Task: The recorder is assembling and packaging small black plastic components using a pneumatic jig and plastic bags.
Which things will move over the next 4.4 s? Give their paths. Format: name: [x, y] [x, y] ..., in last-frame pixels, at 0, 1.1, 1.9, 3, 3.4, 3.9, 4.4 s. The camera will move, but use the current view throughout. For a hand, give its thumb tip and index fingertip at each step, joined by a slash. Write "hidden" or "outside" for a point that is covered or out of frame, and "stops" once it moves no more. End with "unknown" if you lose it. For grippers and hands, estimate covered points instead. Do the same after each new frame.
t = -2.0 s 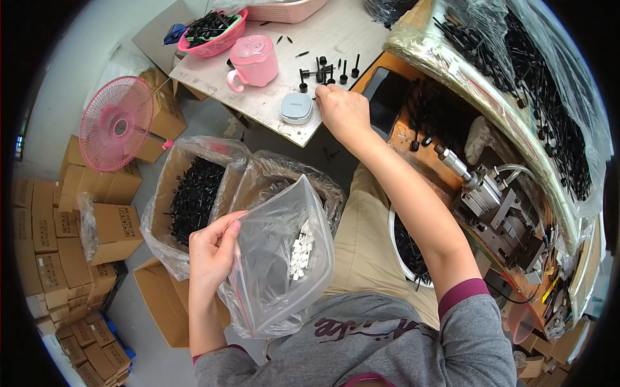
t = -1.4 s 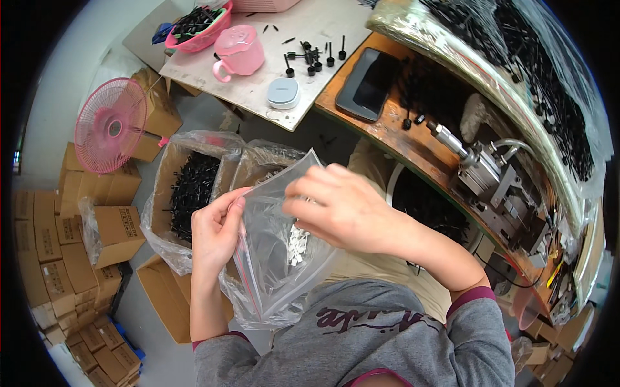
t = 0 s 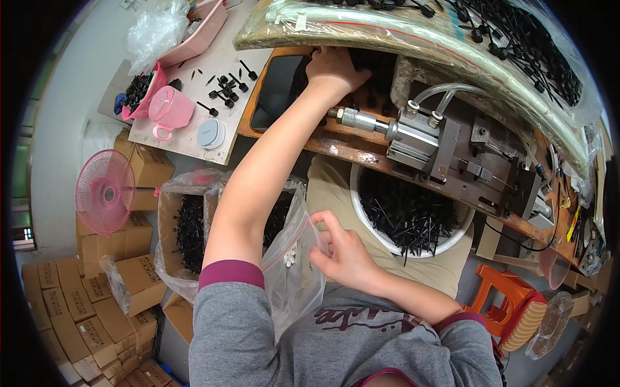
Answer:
clear zip-top plastic bag: [294, 271] [292, 267] [293, 267] [299, 260] [298, 262] [293, 302] [288, 287]
large bunch of black plastic wands: [339, 58] [295, 77] [289, 84] [290, 97] [281, 98] [270, 233] [296, 267]
left hand: [368, 73]/[335, 38] [302, 51]/[304, 51] [297, 61]/[303, 66] [296, 103]/[297, 82] [293, 108]/[293, 82] [289, 251]/[267, 201] [289, 274]/[289, 255]
right hand: [315, 250]/[312, 223] [314, 241]/[315, 216] [311, 239]/[311, 215] [314, 236]/[314, 213] [315, 238]/[313, 214] [288, 220]/[296, 202] [304, 236]/[296, 215]

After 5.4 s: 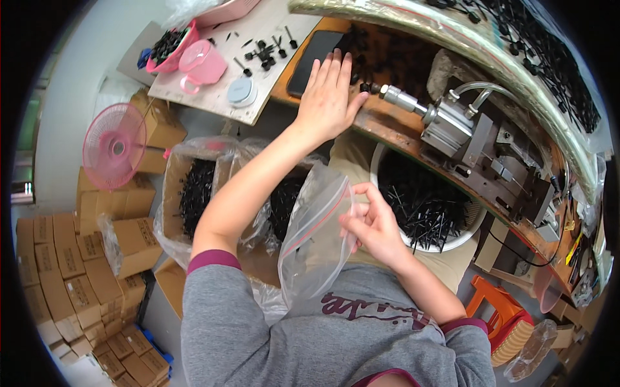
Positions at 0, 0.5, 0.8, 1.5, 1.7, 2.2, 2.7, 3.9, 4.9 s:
clear zip-top plastic bag: [315, 237] [316, 230] [317, 228] [306, 233] [305, 233] [304, 246] stops
black smartphone: [313, 61] [315, 65] [309, 61] [321, 51] [328, 47] [316, 61] stops
bunch of black plastic wands: [386, 63] [386, 63] [386, 63] [386, 63] [386, 63] [403, 62] [388, 50] [380, 46] [330, 55]
left hand: [365, 95]/[347, 53] [412, 103]/[426, 53] [388, 104]/[385, 58] [316, 93]/[332, 83] [339, 85]/[340, 56] [421, 108]/[431, 65] [418, 88]/[405, 42] [394, 63]/[396, 50] [335, 28]/[343, 36]
right hand: [343, 219]/[345, 196] [339, 219]/[341, 197] [342, 219]/[345, 198] [329, 225]/[330, 204] [327, 225]/[329, 204] [326, 231]/[326, 209] stops

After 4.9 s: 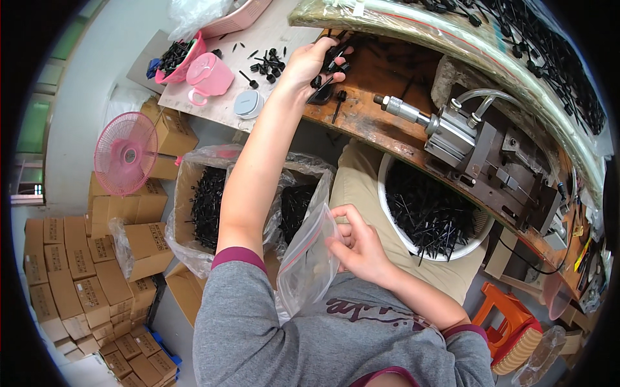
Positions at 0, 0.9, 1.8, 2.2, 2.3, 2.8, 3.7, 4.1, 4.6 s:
clear zip-top plastic bag: [308, 259] [306, 256] [313, 249] [313, 258] [312, 243] [311, 250] [313, 242] [316, 240] [308, 245]
bunch of black plastic wands: [330, 68] [299, 241] hidden hidden hidden hidden hidden hidden hidden
single black plastic wand: [339, 103] [339, 103] [346, 100] [335, 205] [320, 260] hidden hidden hidden hidden
pair of black plastic wands: hidden hidden hidden hidden hidden hidden [393, 87] [302, 125] hidden
left hand: [335, 40]/[344, 46] [302, 250]/[297, 233] [349, 104]/[346, 89] [324, 217]/[327, 188] [315, 271]/[318, 255] [364, 100]/[373, 78] [397, 105]/[397, 93] [296, 147]/[301, 144] [309, 276]/[316, 240]
right hand: [329, 242]/[330, 221] [322, 226]/[320, 204] [333, 232]/[336, 207] [330, 224]/[333, 199] [327, 223]/[328, 199] [330, 234]/[331, 209] [332, 231]/[333, 208] [336, 225]/[336, 203] [331, 227]/[332, 206]

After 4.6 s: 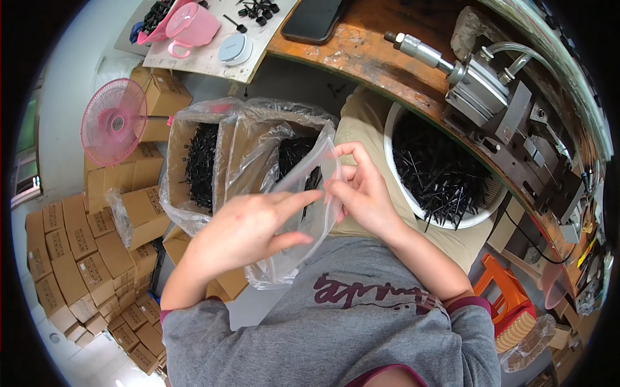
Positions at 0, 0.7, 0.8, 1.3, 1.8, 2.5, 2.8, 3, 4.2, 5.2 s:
clear zip-top plastic bag: [303, 205] [313, 214] [311, 218] [306, 222] [304, 225] [303, 223] [301, 224] [302, 223] [299, 229] [309, 208]
small bunch of black plastic wands: hidden hidden hidden hidden hidden hidden [403, 24] [405, 31] [375, 15] [277, 146]
left hand: [303, 242]/[312, 200] [449, 14]/outside [450, 17]/outside [436, 23]/outside [434, 23]/outside [430, 6]/outside [427, 12]/outside [430, 14]/outside [382, 5]/outside [308, 151]/[306, 132]
right hand: [330, 185]/[331, 160] [334, 194]/[334, 166] [333, 198]/[332, 171] [328, 199]/[328, 174] [326, 202]/[325, 175] [326, 202]/[325, 177] [323, 204]/[322, 180] [323, 204]/[322, 180] [319, 207]/[316, 184] [328, 181]/[329, 157]

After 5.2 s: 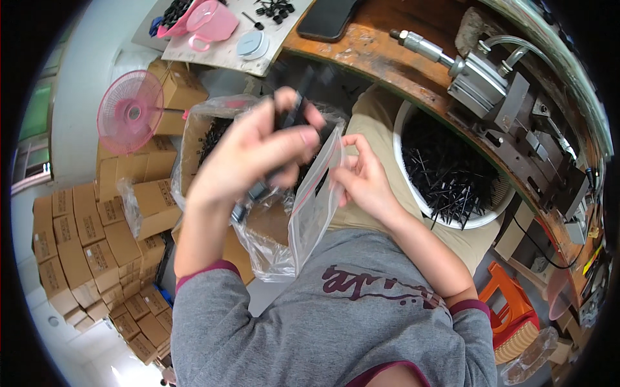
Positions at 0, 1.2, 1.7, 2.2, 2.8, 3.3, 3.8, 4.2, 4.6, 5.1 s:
clear zip-top plastic bag: [316, 198] [293, 211] [39, 226] hidden hidden hidden outside outside outside outside
left hand: [314, 136]/[314, 120] [241, 203]/[237, 196] unknown

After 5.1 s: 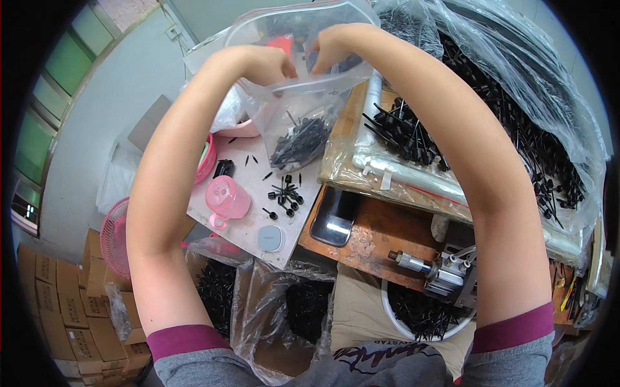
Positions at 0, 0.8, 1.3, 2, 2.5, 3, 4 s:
clear zip-top plastic bag: [300, 89] [298, 97] [314, 92] [288, 88] stops
left hand: [281, 96]/[287, 73] [269, 128]/[278, 100] [304, 67]/[305, 66] [430, 369]/[461, 360] outside/[491, 363] [446, 338]/[440, 342] [402, 341]/[408, 335]
right hand: [314, 82]/[318, 51] [316, 102]/[314, 81] [310, 84]/[309, 67] [402, 348]/[403, 342] [491, 370]/[476, 332] [531, 365]/[510, 329] [439, 344]/[445, 328]

